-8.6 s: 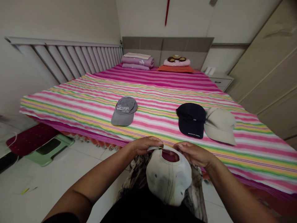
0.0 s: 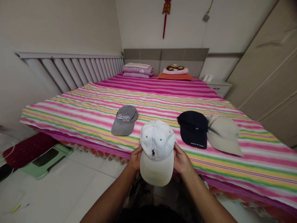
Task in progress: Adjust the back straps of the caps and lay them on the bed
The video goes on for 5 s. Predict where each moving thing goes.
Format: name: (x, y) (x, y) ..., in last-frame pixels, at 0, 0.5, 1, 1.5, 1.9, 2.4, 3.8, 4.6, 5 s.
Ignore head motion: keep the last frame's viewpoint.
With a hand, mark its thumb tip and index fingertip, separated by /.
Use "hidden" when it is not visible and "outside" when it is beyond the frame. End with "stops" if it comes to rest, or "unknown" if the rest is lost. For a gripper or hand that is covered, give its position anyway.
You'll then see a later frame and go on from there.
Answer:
white cap with small dark pony logo: (157, 152) (158, 140) (165, 122) (165, 121) (166, 121) (169, 120) (166, 125) stops
gray cap with Always lettering: (125, 120) (125, 120) (125, 120) (125, 120) (125, 120) (125, 120) (124, 120) (151, 129) (168, 168)
left hand: (143, 146)/(148, 143) (147, 132)/(150, 132) (156, 117)/(158, 118) (160, 120)/(159, 118) (157, 121)/(157, 120) (165, 134)/(161, 126) (119, 132)/(118, 133) (142, 146)/(142, 141) (137, 150)/(150, 151)
right hand: (172, 142)/(168, 139) (174, 134)/(171, 132) (176, 121)/(175, 121) (176, 123)/(176, 123) (175, 126)/(176, 124) (163, 141)/(170, 133) (167, 171)/(162, 168) (176, 141)/(164, 140) (181, 147)/(171, 149)

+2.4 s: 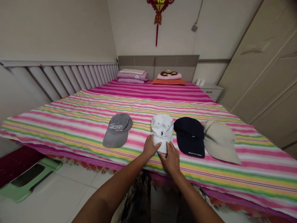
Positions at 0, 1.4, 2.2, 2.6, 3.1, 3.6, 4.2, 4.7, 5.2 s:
white cap with small dark pony logo: (162, 132) (158, 139) stops
gray cap with Always lettering: (118, 129) (117, 130) (145, 140) (163, 187) (161, 186) (164, 194) (163, 219) outside outside
left hand: (160, 143)/(156, 135) (111, 143)/(110, 145) (135, 161)/(135, 155) (130, 166)/(144, 166) (130, 155)/(140, 154) (141, 173)/(146, 163) (149, 173)/(150, 165) (157, 176)/(160, 171) (159, 177)/(163, 173)
right hand: (159, 151)/(165, 142) (164, 186)/(159, 183) (171, 154)/(158, 153) (176, 163)/(166, 164) (186, 172)/(180, 168) (190, 184)/(184, 175) (201, 202)/(200, 197) (191, 183)/(185, 181) (164, 175)/(166, 178)

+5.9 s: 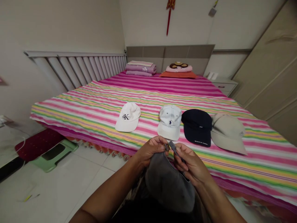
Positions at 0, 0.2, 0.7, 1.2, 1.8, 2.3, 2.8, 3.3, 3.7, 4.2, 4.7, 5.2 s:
left hand: (166, 148)/(166, 144) (166, 149)/(166, 144) (167, 149)/(167, 143) (167, 149)/(167, 145) (168, 150)/(168, 146) (168, 154)/(166, 148) (167, 151)/(166, 148) (168, 150)/(162, 153) (164, 152)/(158, 151) (164, 153)/(157, 151) (170, 155)/(162, 153) (170, 156)/(169, 151)
right hand: (176, 148)/(175, 151) (173, 149)/(172, 154) (171, 151)/(170, 155) (171, 150)/(171, 156) (173, 149)/(172, 149) (172, 151)/(175, 150) (168, 156)/(168, 148) (170, 158)/(168, 152) (172, 157)/(171, 153) (185, 153)/(184, 162) (173, 161)/(169, 151) (178, 155)/(178, 154)

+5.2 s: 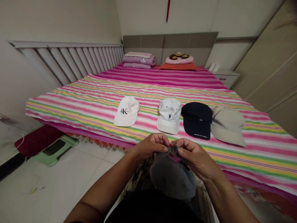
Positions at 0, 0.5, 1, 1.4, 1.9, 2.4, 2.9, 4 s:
gray cap with Always lettering: (172, 175) (168, 176) (167, 178) (168, 178) (167, 177) stops
left hand: (169, 150)/(168, 145) (173, 153)/(170, 146) (173, 157)/(173, 151) (177, 158)/(180, 159) (173, 154)/(174, 155) (172, 153)/(173, 155) (173, 154)/(174, 156) (167, 150)/(167, 147)
right hand: (177, 149)/(178, 147) (175, 149)/(179, 151) (177, 148)/(176, 151) (177, 149)/(182, 155) (176, 151)/(179, 154) (176, 154)/(178, 157) (175, 152)/(177, 152) (169, 155)/(166, 146)

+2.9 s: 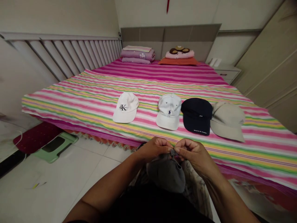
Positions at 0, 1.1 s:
left hand: (173, 150)/(173, 152) (167, 146)/(167, 143)
right hand: (174, 148)/(177, 148) (169, 151)/(166, 142)

